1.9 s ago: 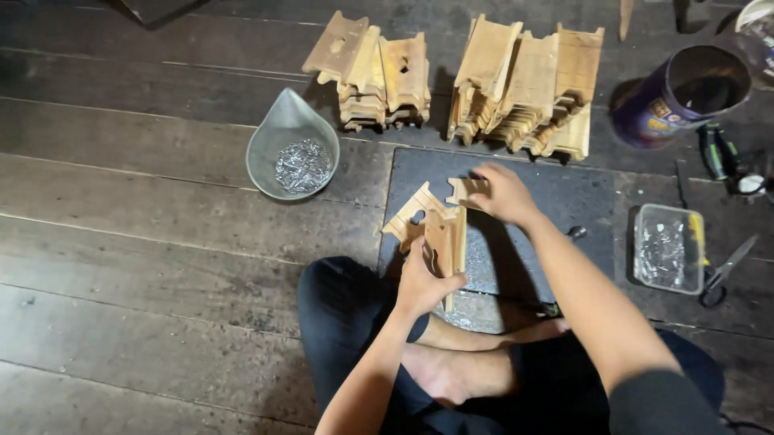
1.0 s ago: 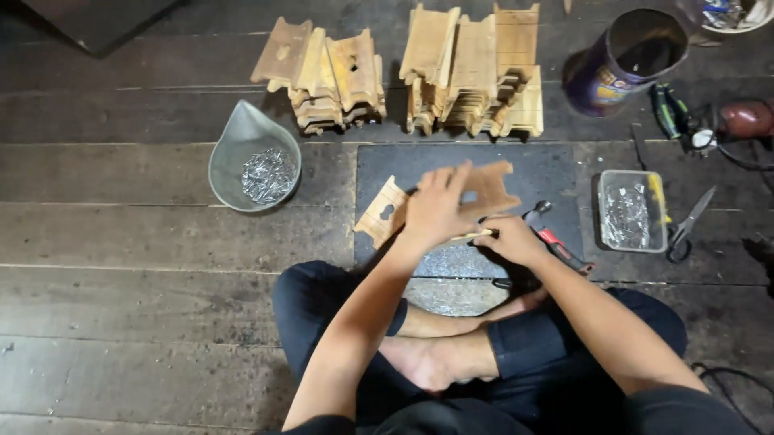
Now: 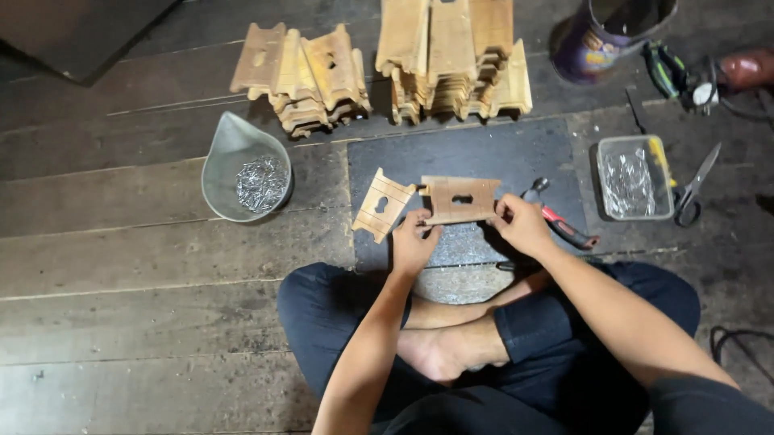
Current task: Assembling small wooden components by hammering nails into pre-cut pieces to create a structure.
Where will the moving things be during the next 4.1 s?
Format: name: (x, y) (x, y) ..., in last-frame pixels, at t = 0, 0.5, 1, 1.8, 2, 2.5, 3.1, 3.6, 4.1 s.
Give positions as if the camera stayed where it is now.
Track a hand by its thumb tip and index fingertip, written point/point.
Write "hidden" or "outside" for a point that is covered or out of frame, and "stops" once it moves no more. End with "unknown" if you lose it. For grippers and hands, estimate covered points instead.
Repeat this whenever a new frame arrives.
plain light wooden panel: (461, 221) (458, 219) (477, 212) hidden hidden hidden hidden (460, 206) (461, 209)
small steel nail: hidden hidden hidden hidden hidden hidden (508, 179) (490, 188) (483, 195)
left hand: (441, 229)/(430, 214) (430, 221)/(427, 210) (467, 218)/(468, 205) (464, 217)/(471, 200) (464, 218)/(468, 197) (461, 225)/(461, 201) (461, 223)/(444, 197) (437, 216)/(433, 207) (438, 216)/(429, 205)
right hand: (491, 218)/(499, 215) (497, 221)/(490, 213) (497, 216)/(495, 210) (632, 196)/(632, 188) (637, 188)/(631, 181) (624, 180)/(627, 174) (516, 181)/(511, 172) (498, 191)/(488, 187) (493, 196)/(486, 192)

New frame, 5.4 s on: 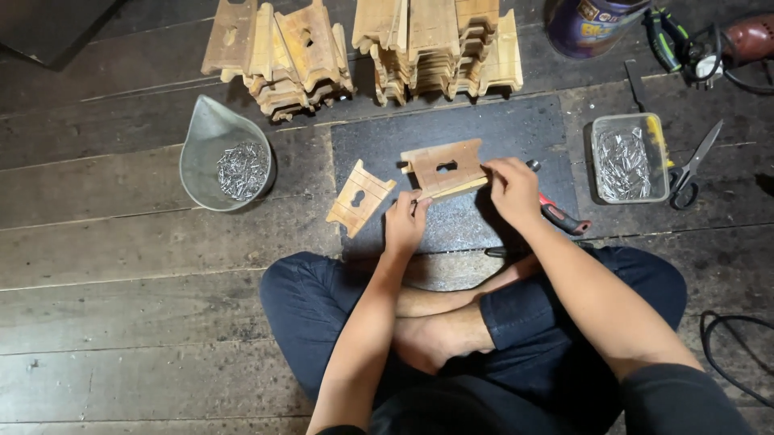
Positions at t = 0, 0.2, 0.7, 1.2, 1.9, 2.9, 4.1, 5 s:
plain light wooden panel: (455, 188) (455, 189) (469, 185) (470, 187) (476, 185) hidden hidden hidden
small steel nail: hidden hidden hidden hidden hidden (536, 149) hidden (479, 177)
left hand: (430, 199)/(419, 195) (439, 200)/(422, 188) (462, 194)/(461, 181) (462, 197)/(457, 187) (463, 192)/(460, 182) (463, 194)/(459, 183) (459, 190)/(457, 178) (454, 197)/(446, 189)
right hand: (497, 172)/(484, 166) (499, 170)/(487, 167) (498, 172)/(486, 173) (490, 178)/(481, 173) (644, 141)/(647, 136) (545, 146)/(538, 144) (480, 179)/(460, 167) (478, 190)/(483, 180)

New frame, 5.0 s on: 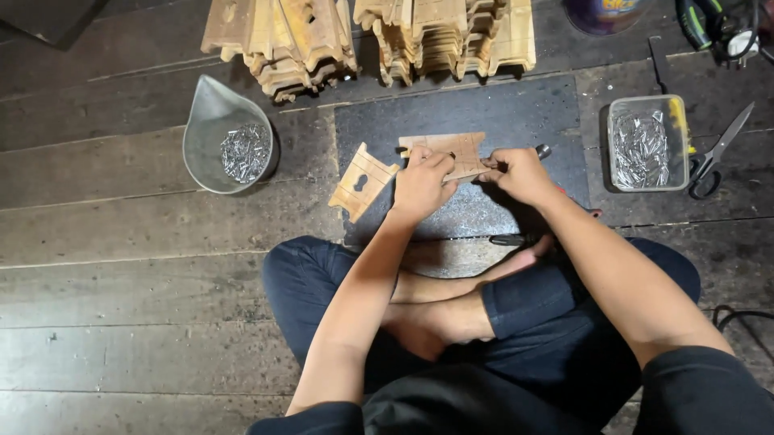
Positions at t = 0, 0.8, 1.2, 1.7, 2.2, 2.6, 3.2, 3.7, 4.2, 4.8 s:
claw hammer with red and black handle: (554, 181) (554, 181) (554, 181) (554, 181) (545, 156) (493, 190) (506, 173) (488, 186) (486, 187) (496, 191)
right hand: (482, 177)/(486, 166) (484, 180)/(486, 176) (487, 179)/(489, 172) (490, 174)/(490, 161) (534, 170)/(542, 164) (492, 206)/(494, 184) (506, 191)/(507, 168) (495, 201)/(495, 180) (496, 202)/(493, 185) (500, 202)/(494, 192)

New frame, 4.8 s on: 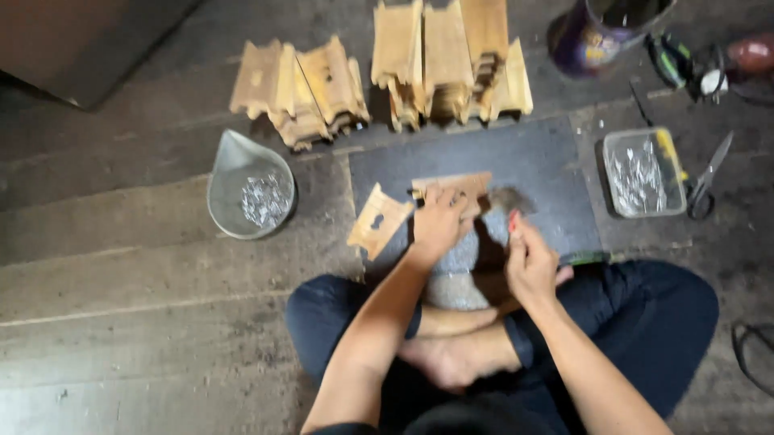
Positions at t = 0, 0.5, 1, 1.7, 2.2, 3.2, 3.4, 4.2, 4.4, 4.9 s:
claw hammer with red and black handle: (514, 221) (510, 226) (522, 210) (552, 191) stops
left hand: (468, 217)/(465, 199) (468, 214)/(466, 198) (463, 220)/(462, 202) (439, 228)/(433, 224) stops
right hand: (516, 230)/(510, 221) (513, 235)/(504, 231) (526, 218)/(522, 209) (641, 191)/(652, 183) (654, 175)/(651, 166) (459, 208)/(443, 207) (457, 210)/(441, 198) (456, 212)/(446, 208) (450, 215)/(438, 210) (451, 213)/(438, 202)

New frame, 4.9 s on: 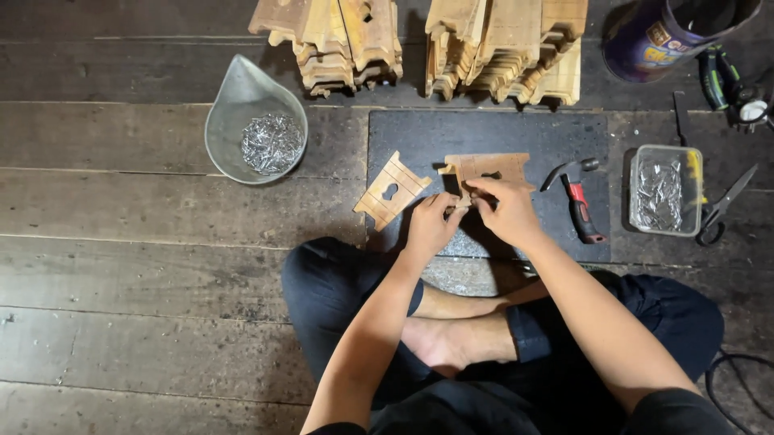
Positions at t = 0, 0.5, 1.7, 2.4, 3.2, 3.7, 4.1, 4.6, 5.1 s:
claw hammer with red and black handle: (577, 196) (577, 193) (513, 218) (519, 219) (514, 216) (510, 220) (530, 216) (526, 218) (521, 227)
left hand: (463, 211)/(456, 205) (478, 198)/(475, 196) (467, 202)/(465, 203) (470, 207)/(462, 204) (467, 208)/(459, 211) (468, 209)/(459, 211) (464, 210)/(457, 214) stops
right hand: (479, 198)/(469, 184) (551, 213)/(592, 190) (504, 237)/(506, 211) (510, 236)/(521, 209) (512, 235)/(521, 212) (508, 234)/(518, 210) (518, 237)/(531, 212) (514, 241)/(526, 217) (503, 246)/(510, 226)

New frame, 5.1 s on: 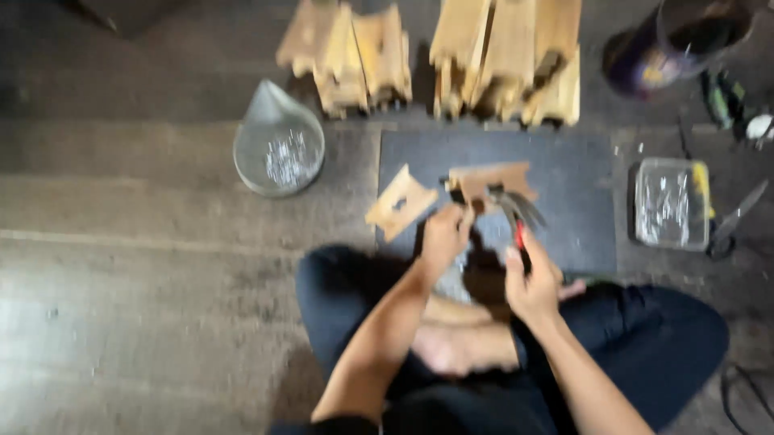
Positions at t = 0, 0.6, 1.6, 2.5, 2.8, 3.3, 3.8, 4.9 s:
claw hammer with red and black handle: (520, 232) (586, 210) stops
small steel nail: hidden hidden hidden (562, 195) (508, 204) (508, 209) (503, 215) hidden
left hand: (473, 214)/(463, 224) (495, 219)/(487, 170) (481, 221)/(492, 169) (485, 219)/(492, 175) (485, 219)/(494, 173) (483, 220)/(494, 173) (480, 219)/(493, 174) (496, 220)/(497, 181)
right hand: (504, 250)/(511, 232) (580, 224)/(591, 211) (674, 210)/(679, 210) (573, 198)/(566, 191) (521, 209)/(508, 205) (511, 209)/(508, 206) (507, 214)/(507, 214) (566, 221)/(597, 199)

